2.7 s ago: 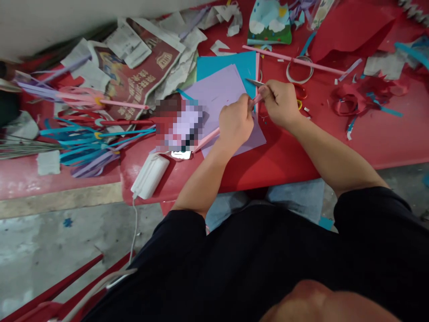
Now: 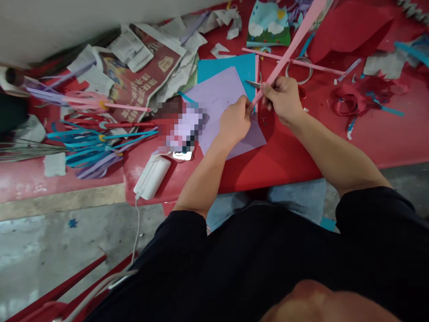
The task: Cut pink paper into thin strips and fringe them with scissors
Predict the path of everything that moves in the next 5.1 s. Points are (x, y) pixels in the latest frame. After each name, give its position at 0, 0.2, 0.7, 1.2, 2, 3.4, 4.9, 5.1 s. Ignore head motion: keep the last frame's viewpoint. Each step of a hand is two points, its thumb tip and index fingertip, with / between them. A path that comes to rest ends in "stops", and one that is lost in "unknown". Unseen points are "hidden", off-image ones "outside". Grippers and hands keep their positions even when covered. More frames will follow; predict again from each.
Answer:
folded pink paper sheet: (288, 54) (279, 56) (273, 61) (264, 90) (253, 115) (239, 149) (253, 135) (251, 133)
left hand: (249, 106)/(252, 111) (248, 108)/(253, 112) (253, 110)/(253, 117) (256, 106)/(255, 117) (256, 107)/(257, 118) (261, 98)/(259, 119) (266, 99)/(269, 120) (260, 99)/(261, 119)
right hand: (254, 78)/(262, 96) (247, 84)/(258, 101) (257, 73)/(264, 92) (260, 72)/(264, 96) (257, 75)/(265, 102) (244, 88)/(265, 105) (284, 56)/(270, 93) (262, 69)/(266, 96)

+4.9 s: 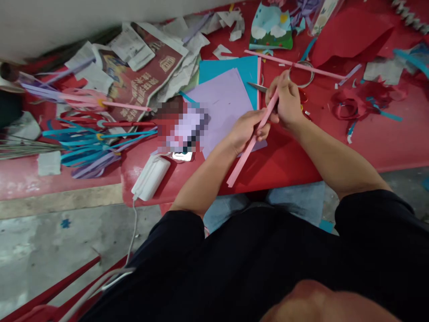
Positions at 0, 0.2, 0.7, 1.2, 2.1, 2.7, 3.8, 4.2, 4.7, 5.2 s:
folded pink paper sheet: (255, 137) (252, 135) (254, 131) (254, 130) (254, 129) (254, 132) (261, 105) (271, 85) (282, 62) (298, 54)
left hand: (269, 102)/(272, 123) (263, 102)/(263, 121) (259, 99)/(260, 120) (262, 100)/(259, 121) (262, 101)/(261, 112) (264, 111)/(257, 114) (264, 101)/(262, 120) (260, 108)/(261, 119) (262, 107)/(261, 119) (262, 111)/(264, 123)
right hand: (288, 60)/(273, 96) (267, 72)/(269, 98) (260, 77)/(265, 98) (256, 83)/(266, 100) (253, 82)/(268, 101) (250, 90)/(265, 101) (258, 80)/(266, 98) (256, 82)/(268, 99) (255, 81)/(268, 99) (268, 72)/(273, 91)

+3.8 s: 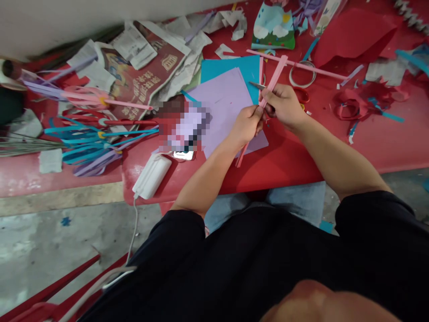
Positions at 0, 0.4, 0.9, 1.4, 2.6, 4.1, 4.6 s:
folded pink paper sheet: (263, 105) (273, 84) (284, 61) (300, 53) (265, 103) (260, 148) (256, 145)
left hand: (265, 100)/(263, 119) (262, 107)/(263, 119) (263, 107)/(262, 119) (264, 110)/(265, 123) stops
right hand: (260, 79)/(268, 98) (258, 82)/(270, 98) (257, 80)/(270, 98) (270, 71)/(275, 90) (256, 86)/(269, 100) (251, 95)/(264, 105) (257, 85)/(271, 100)

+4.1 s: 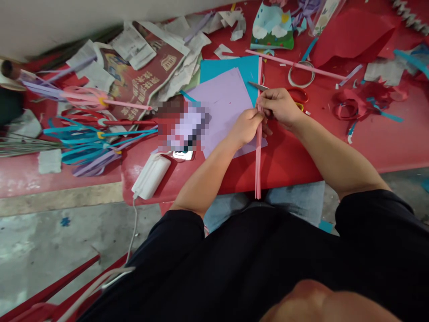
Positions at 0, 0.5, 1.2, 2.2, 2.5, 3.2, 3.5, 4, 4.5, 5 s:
folded pink paper sheet: (259, 148) (255, 145) (249, 146) (251, 146) (247, 144) (250, 146) (271, 104) (307, 75) (311, 62) (299, 49)
right hand: (249, 95)/(263, 105) (256, 85)/(269, 100) (252, 90)/(267, 104) (253, 83)/(265, 108) (260, 79)/(271, 100) (248, 90)/(266, 106) (290, 45)/(297, 76) (360, 27)/(350, 48) (351, 17)/(328, 48) (274, 66)/(278, 88)

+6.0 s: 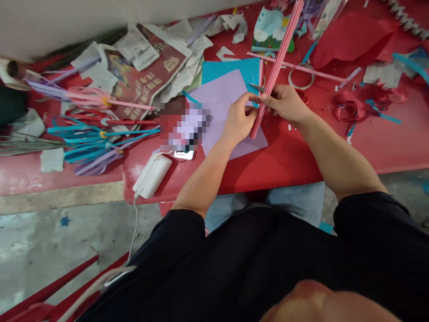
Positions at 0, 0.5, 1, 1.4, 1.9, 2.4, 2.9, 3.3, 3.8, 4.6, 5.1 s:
folded pink paper sheet: (277, 68) (275, 69) (273, 69) (261, 81) (247, 83) (245, 72) (245, 79) (251, 84) (235, 83) (245, 73) (251, 82)
left hand: (255, 112)/(261, 105) (262, 110)/(260, 109) (262, 110)/(258, 108) (258, 114)/(258, 105) (266, 99)/(255, 105) (257, 104)/(249, 109) (263, 105)/(251, 113) (268, 99)/(248, 102) (259, 112)/(254, 99) (265, 113)/(258, 100) (258, 88)/(252, 99)
right hand: (252, 96)/(264, 95) (253, 92)/(264, 101) (254, 90)/(263, 103) (252, 92)/(263, 97) (250, 101)/(264, 96) (249, 106)/(259, 101) (250, 106)/(260, 106) (251, 101)/(262, 104) (255, 109)/(255, 105) (254, 101)/(263, 104) (253, 102)/(262, 104)

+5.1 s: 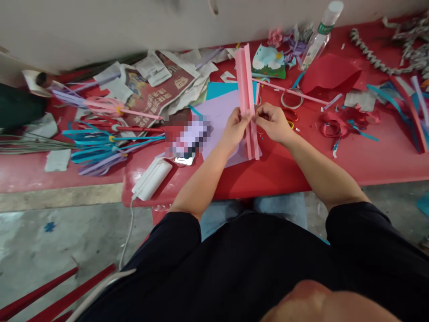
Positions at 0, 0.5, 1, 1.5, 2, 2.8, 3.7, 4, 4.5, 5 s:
folded pink paper sheet: (248, 101) (242, 105) (226, 102) (211, 99) (209, 93) (204, 59) (200, 64) (204, 65) stops
scissors with yellow and red handles: (288, 122) (288, 122) (271, 113) (259, 102) (250, 113) (253, 109) (244, 129) (243, 128) stops
left hand: (254, 106)/(249, 114) (251, 116)/(247, 112) (233, 100)/(227, 105) (210, 83)/(209, 96) (220, 98)/(208, 94) (235, 98)/(227, 99) (229, 92)/(222, 95) (230, 95)/(222, 95) (234, 95)/(226, 99) (235, 101)/(228, 104)
right hand: (249, 117)/(257, 119) (259, 107)/(265, 115) (278, 122)/(278, 109) (253, 115)/(257, 101) (239, 124)/(247, 118) (253, 110)/(250, 113) (239, 134)/(242, 136) stops

